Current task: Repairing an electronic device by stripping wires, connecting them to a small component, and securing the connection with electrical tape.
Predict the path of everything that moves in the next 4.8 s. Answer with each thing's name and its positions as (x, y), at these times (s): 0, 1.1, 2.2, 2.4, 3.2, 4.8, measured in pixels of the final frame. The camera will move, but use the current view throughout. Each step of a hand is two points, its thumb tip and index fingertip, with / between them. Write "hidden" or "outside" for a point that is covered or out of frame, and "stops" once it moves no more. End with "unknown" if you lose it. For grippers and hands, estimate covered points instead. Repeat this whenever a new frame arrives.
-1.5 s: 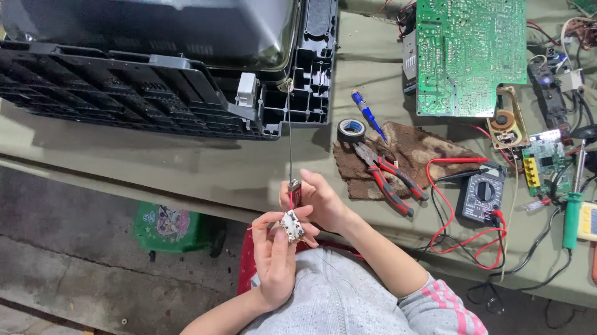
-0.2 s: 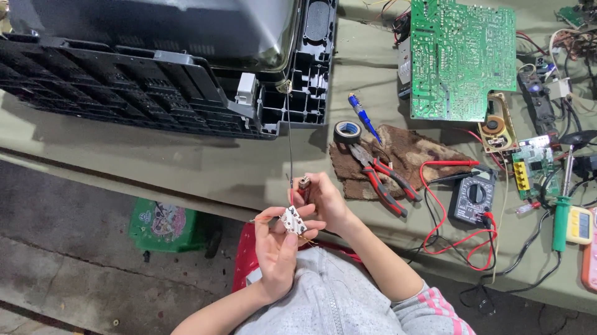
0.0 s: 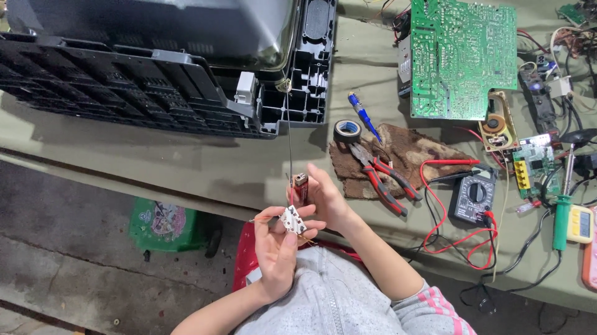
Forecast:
red lighter: (300, 187) (332, 172) (301, 188) (299, 190) (298, 185) (322, 167)
small white component with red leads: (293, 221) (274, 214) (288, 218) (287, 219) (284, 218) (247, 202)
left hand: (294, 234)/(283, 207) (276, 227)/(264, 198) (289, 231)/(284, 202) (288, 230)/(281, 201) (286, 229)/(279, 200) (238, 214)/(236, 185)
right hand: (315, 165)/(293, 197) (335, 172)/(329, 182) (307, 173)/(294, 198) (307, 174)/(295, 200) (305, 170)/(297, 199) (334, 185)/(329, 185)

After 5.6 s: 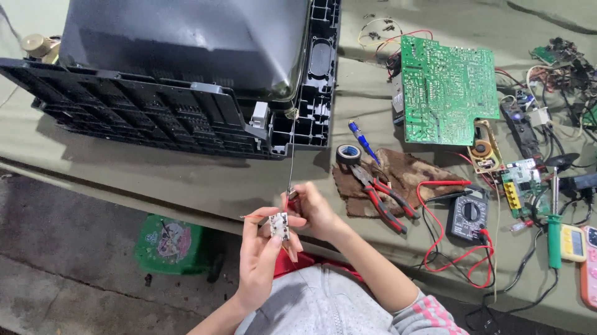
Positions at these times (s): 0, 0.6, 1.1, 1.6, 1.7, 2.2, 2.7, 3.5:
red lighter: (293, 200) (299, 199) (300, 202) (301, 201) (299, 202) (301, 200) (308, 197) (327, 201)
small white component with red leads: (279, 226) (289, 227) (289, 226) (289, 226) (290, 226) (283, 224) (278, 223) (265, 223)
left hand: (278, 237)/(276, 209) (291, 241)/(286, 212) (292, 239)/(288, 209) (290, 238)/(286, 208) (292, 238)/(288, 208) (284, 237)/(280, 208) (278, 234)/(273, 206) (274, 232)/(263, 218)
right hand: (301, 183)/(288, 206) (306, 183)/(294, 211) (305, 187)/(294, 212) (306, 186)/(294, 209) (305, 188)/(295, 209) (307, 186)/(300, 208) (312, 185)/(313, 210) (334, 194)/(309, 195)

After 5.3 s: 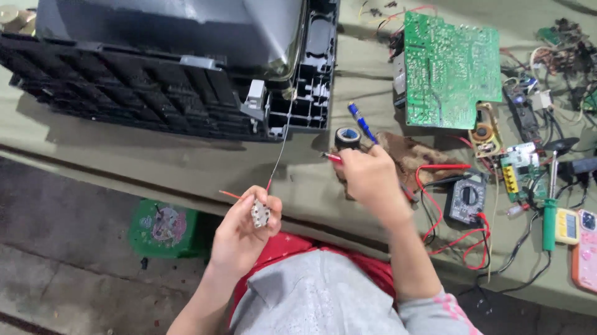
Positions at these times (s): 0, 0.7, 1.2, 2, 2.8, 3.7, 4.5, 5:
red lighter: (337, 160) (315, 184) (294, 191) (296, 187) (299, 189) (352, 192) (493, 273) (397, 200)
small white component with red leads: (260, 214) (281, 225) (282, 217) (284, 213) (283, 214) (286, 221) (292, 230) (300, 232)
thin black wire: (284, 141) (285, 143) (286, 142) (293, 141) (294, 142) (300, 144) (293, 152) (297, 154)
left hand: (248, 201)/(262, 203) (274, 211)/(287, 212) (291, 229)/(289, 199) (291, 225)/(285, 196) (286, 225)/(281, 203) (295, 235)/(289, 218) (309, 233)/(313, 229) (313, 236)/(320, 228)
right hand: (347, 174)/(346, 173) (315, 164)/(316, 199) (297, 177)/(286, 196) (301, 170)/(290, 193) (303, 174)/(298, 198) (358, 206)/(356, 197) (481, 263)/(470, 262) (415, 205)/(412, 205)

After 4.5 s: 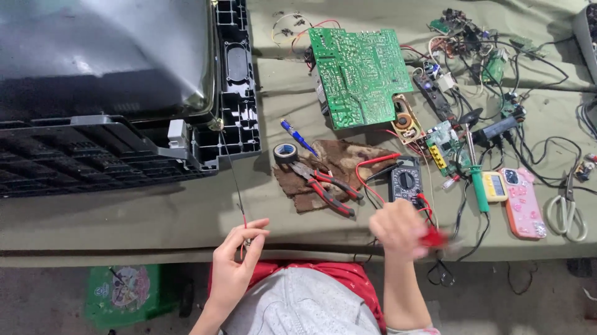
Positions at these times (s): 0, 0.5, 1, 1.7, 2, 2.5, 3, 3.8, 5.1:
red lighter: (436, 239) (350, 190) (472, 186) (451, 194) stops
small white component with red leads: (246, 244) (253, 244) (258, 240) (267, 230) (276, 223) (280, 222) (282, 220) hidden (285, 220)
thin black wire: (231, 168) (235, 170) (236, 169) (239, 167) (248, 163) (250, 158) (248, 159) (241, 163) (243, 167)
left hand: (263, 243)/(267, 238) (267, 245)/(273, 236) (273, 246)/(276, 234) (274, 244)/(273, 234) (287, 265)/(287, 222) (259, 192)/(266, 182) (268, 191)/(278, 188) (262, 200)/(270, 197) (266, 204)/(276, 200)
right hand: (419, 234)/(410, 236) (363, 192)/(361, 192) (478, 198)/(481, 185) (312, 209)/(300, 199) (268, 204)/(257, 208) (272, 196)/(269, 203) (275, 199)/(273, 206) (268, 206)/(267, 212) (277, 206)/(277, 217)

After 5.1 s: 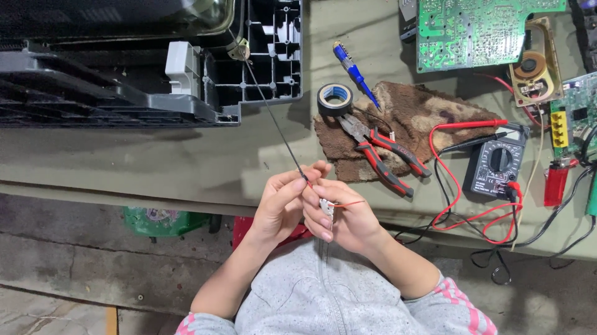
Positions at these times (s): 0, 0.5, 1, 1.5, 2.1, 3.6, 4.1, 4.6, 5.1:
small white component with red leads: (326, 207) (312, 208) (324, 200) (323, 201) (323, 202) (322, 201) (315, 209) (318, 203) (322, 196)
left hand: (304, 178)/(317, 173) (303, 181)/(309, 173) (305, 181)/(313, 169) (301, 182)/(308, 168) (300, 183)/(309, 171) (297, 177)/(305, 166) stops
right hand: (318, 185)/(316, 200) (309, 187)/(305, 203) (307, 187)/(304, 194) (306, 184)/(309, 194) (304, 185)/(308, 196) (309, 182)/(317, 201) (304, 186)/(305, 205) (298, 184)/(301, 187) (300, 186)/(298, 200)

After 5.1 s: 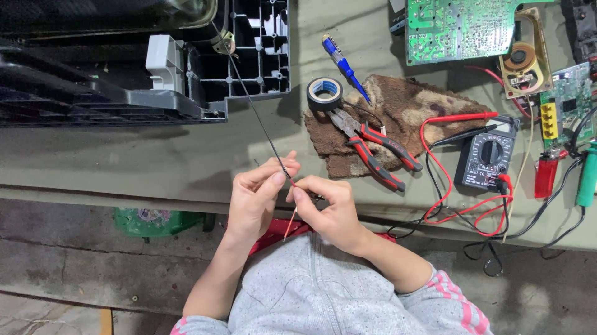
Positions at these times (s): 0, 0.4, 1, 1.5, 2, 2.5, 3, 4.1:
small white component with red leads: (315, 197) (309, 199) (299, 201) (300, 203) (297, 204) (302, 200) (296, 203) (293, 204)
left hand: (287, 175)/(296, 165) (286, 175)/(294, 166) (286, 174)/(294, 165) (286, 175)/(296, 166) (285, 177)/(295, 170) (282, 176)/(291, 175) (273, 173)/(285, 164) (271, 171)/(281, 172)
right hand: (293, 188)/(291, 202) (291, 184)/(296, 188) (290, 183)/(284, 192) (288, 186)/(287, 194) (288, 188)/(289, 194) (280, 187)/(283, 191) (283, 190)/(281, 196) (280, 190)/(278, 195)

